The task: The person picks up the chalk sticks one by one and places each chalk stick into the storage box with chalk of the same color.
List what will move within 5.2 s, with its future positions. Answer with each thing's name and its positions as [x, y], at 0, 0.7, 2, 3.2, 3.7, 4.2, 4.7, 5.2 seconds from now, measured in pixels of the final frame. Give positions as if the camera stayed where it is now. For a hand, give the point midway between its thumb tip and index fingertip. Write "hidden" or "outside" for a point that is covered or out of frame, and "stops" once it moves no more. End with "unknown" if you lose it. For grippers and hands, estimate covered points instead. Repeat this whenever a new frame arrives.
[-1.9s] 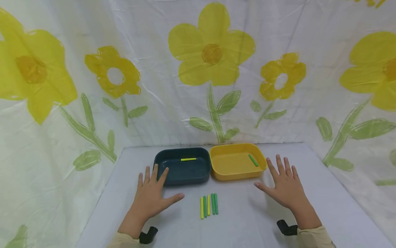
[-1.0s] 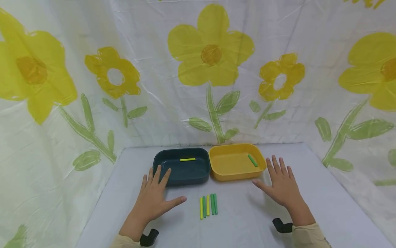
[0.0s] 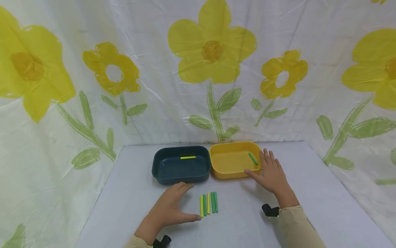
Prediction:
green chalk stick: [205, 205] [205, 205] [205, 203] [215, 185] [220, 180] [218, 174] [220, 170] [220, 166]
left hand: [195, 201] [205, 205] [205, 205] [215, 187] [219, 181] [218, 177] [218, 171] [219, 168]

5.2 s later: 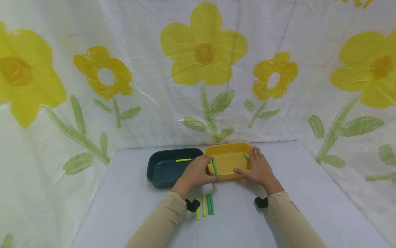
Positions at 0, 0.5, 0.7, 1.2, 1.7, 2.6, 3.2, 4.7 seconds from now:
green chalk stick: [215, 167] [216, 163] [215, 163] [230, 167] stops
left hand: [214, 169] [214, 164] [215, 164] [215, 164] [214, 170] [208, 194] [208, 203] [208, 204]

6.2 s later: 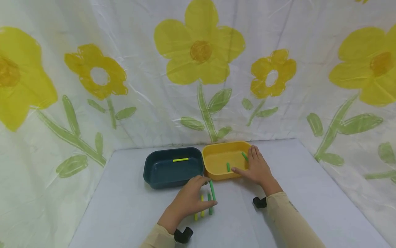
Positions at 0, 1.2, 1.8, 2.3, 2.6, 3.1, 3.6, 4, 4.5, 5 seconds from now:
green chalk stick: [212, 190] [217, 184] [217, 179] [217, 175] [217, 173] [217, 169] [217, 164] [222, 168] stops
left hand: [212, 192] [216, 184] [216, 180] [216, 176] [215, 174] [215, 169] [216, 163] [215, 162] [216, 165] [216, 175]

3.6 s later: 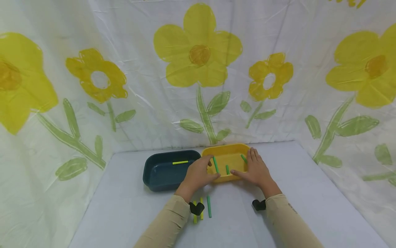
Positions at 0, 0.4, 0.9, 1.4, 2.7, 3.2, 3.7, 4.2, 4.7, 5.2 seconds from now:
green chalk stick: [209, 207] [209, 207] [209, 207] [209, 207] [209, 207] [210, 205] [209, 205] [209, 204] [211, 202] [213, 197]
left hand: [215, 165] [214, 164] [215, 167] [215, 177] [210, 205] [209, 207] [210, 208] [210, 207] [212, 204] [214, 198]

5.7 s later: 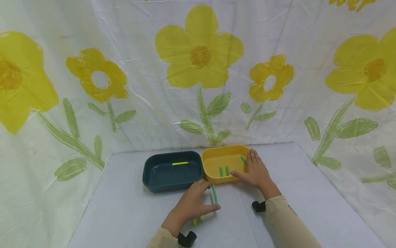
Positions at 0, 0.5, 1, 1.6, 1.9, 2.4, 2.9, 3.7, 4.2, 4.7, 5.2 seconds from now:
green chalk stick: [215, 194] [216, 190] [215, 185] [215, 180] [215, 178] [215, 172] [215, 167] [214, 171] stops
left hand: [215, 195] [216, 190] [215, 185] [215, 181] [215, 179] [215, 172] [215, 167] [212, 168] [197, 166] [178, 166] [163, 167]

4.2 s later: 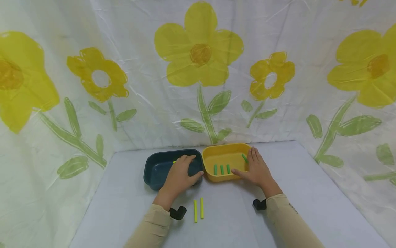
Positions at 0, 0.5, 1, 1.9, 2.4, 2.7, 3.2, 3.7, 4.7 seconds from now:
left hand: [197, 165] [179, 164] [163, 165] [162, 169] unknown

